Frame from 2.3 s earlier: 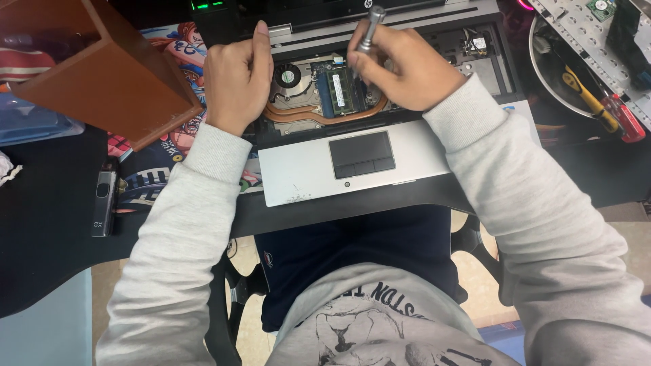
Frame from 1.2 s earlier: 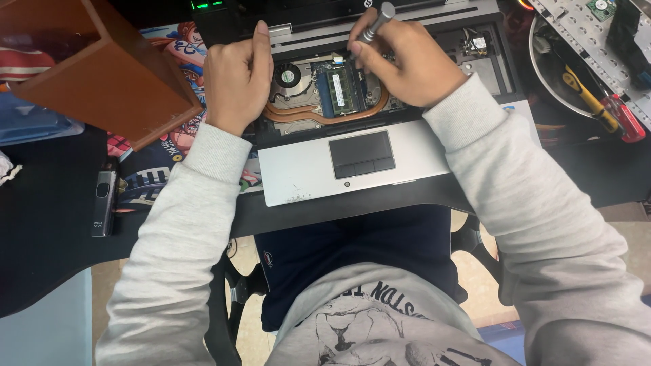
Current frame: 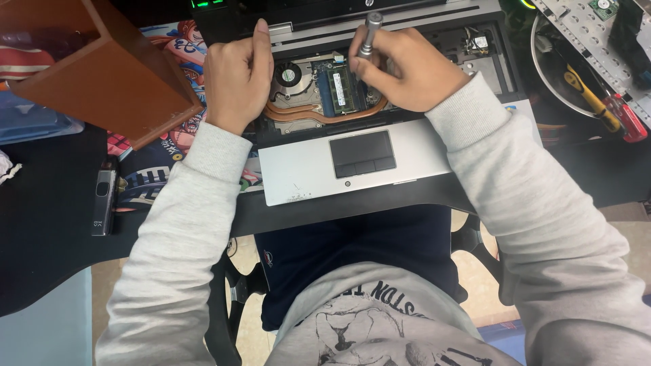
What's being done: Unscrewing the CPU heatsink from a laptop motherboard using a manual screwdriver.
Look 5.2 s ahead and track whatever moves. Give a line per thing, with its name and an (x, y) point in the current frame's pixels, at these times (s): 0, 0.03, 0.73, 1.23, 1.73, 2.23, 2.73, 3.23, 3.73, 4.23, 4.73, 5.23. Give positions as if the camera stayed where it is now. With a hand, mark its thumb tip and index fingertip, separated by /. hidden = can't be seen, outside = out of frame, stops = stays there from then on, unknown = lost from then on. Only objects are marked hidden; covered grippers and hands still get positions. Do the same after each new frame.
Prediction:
silver precision screwdriver: (365, 50) (365, 51) (362, 61) (360, 63) (356, 66) (351, 73) (359, 66) (368, 58) (367, 49) (370, 37) stops
right hand: (352, 62)/(355, 68) (352, 63)/(355, 69) (347, 75)/(351, 81) (346, 79)/(351, 83) (342, 81)/(346, 84) (339, 89)/(339, 87) (346, 82)/(348, 85) (354, 73)/(358, 79) (353, 63)/(357, 70) (355, 48)/(357, 50) (356, 43)/(358, 47) (357, 41)/(358, 43)

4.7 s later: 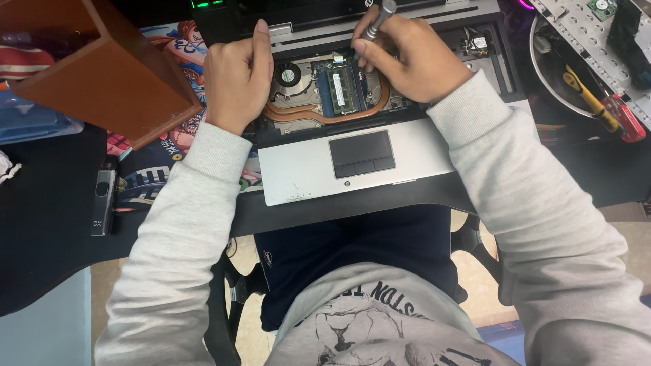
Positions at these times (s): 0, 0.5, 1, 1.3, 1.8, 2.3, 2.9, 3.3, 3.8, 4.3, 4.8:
silver precision screwdriver: (371, 33) (371, 33) (370, 34) (372, 31) (370, 35) (371, 36) (369, 39) (369, 41) (368, 46) (365, 55) (363, 65)
right hand: (356, 43)/(358, 47) (357, 41)/(358, 43) (357, 42)/(357, 46) (360, 38)/(360, 42) (356, 43)/(356, 48) (357, 45)/(356, 49) (355, 50)/(357, 57) (354, 51)/(358, 59) (353, 58)/(358, 63) (352, 69)/(354, 74) (352, 79)/(355, 87)

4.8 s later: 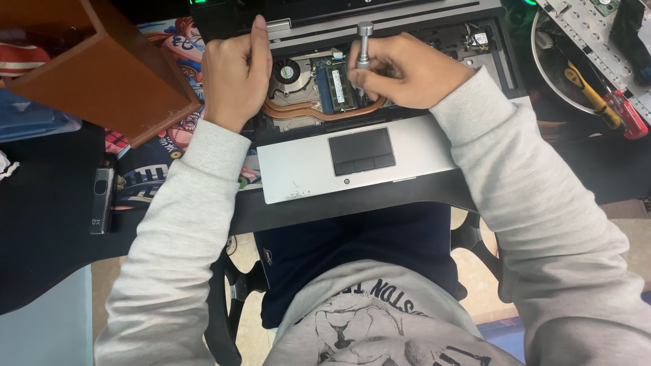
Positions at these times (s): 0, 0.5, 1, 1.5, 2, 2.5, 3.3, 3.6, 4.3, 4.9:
silver precision screwdriver: (363, 61) (363, 54) (368, 39) (370, 31) (373, 27) (376, 26) (372, 36) (370, 41) (365, 59) (364, 57)
right hand: (351, 75)/(354, 83) (350, 71)/(355, 75) (353, 52)/(356, 55) (356, 41)/(355, 45) (357, 35)/(359, 44) (362, 34)/(363, 39) (357, 47)/(362, 51) (357, 52)/(359, 58) (353, 73)/(358, 80) (352, 71)/(357, 78)

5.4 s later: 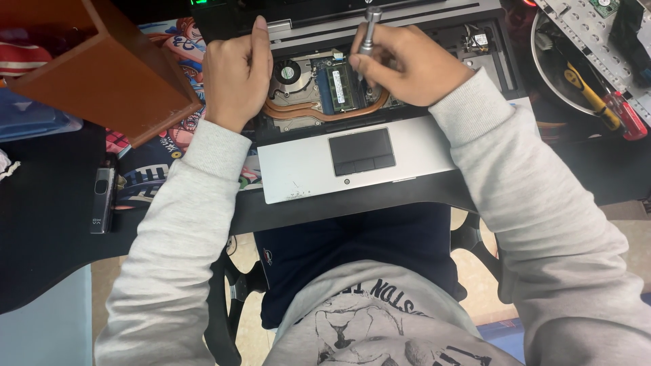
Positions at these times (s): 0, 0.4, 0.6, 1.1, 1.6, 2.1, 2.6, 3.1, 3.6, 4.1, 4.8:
silver precision screwdriver: (365, 48) (371, 33) (373, 29) (375, 26) (378, 26) (375, 32) (368, 54) (375, 31) stops
right hand: (353, 61)/(355, 64) (356, 45)/(359, 49) (358, 40)/(359, 42) (360, 35)/(359, 43) (364, 34)/(363, 41) (364, 42)/(363, 48) (355, 68)/(360, 76) (360, 41)/(363, 45) (360, 41)/(364, 44) (361, 39)/(364, 41) (361, 36)/(364, 41)

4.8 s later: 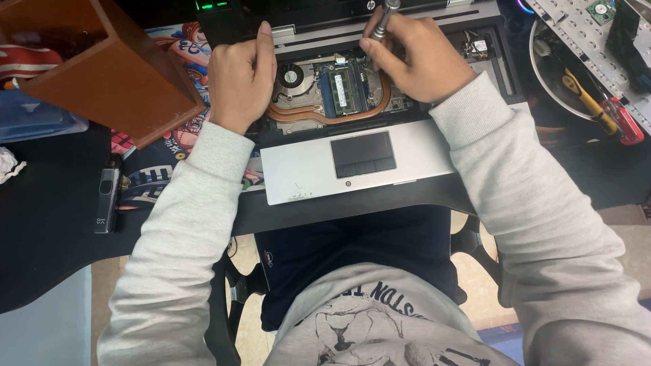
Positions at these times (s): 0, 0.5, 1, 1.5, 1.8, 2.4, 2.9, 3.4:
right hand: (363, 41)/(366, 45) (362, 41)/(368, 47) (364, 39)/(364, 42) (367, 36)/(371, 40) (366, 35)/(372, 43) (360, 42)/(378, 50) (360, 41)/(365, 43) (363, 42)/(387, 53)

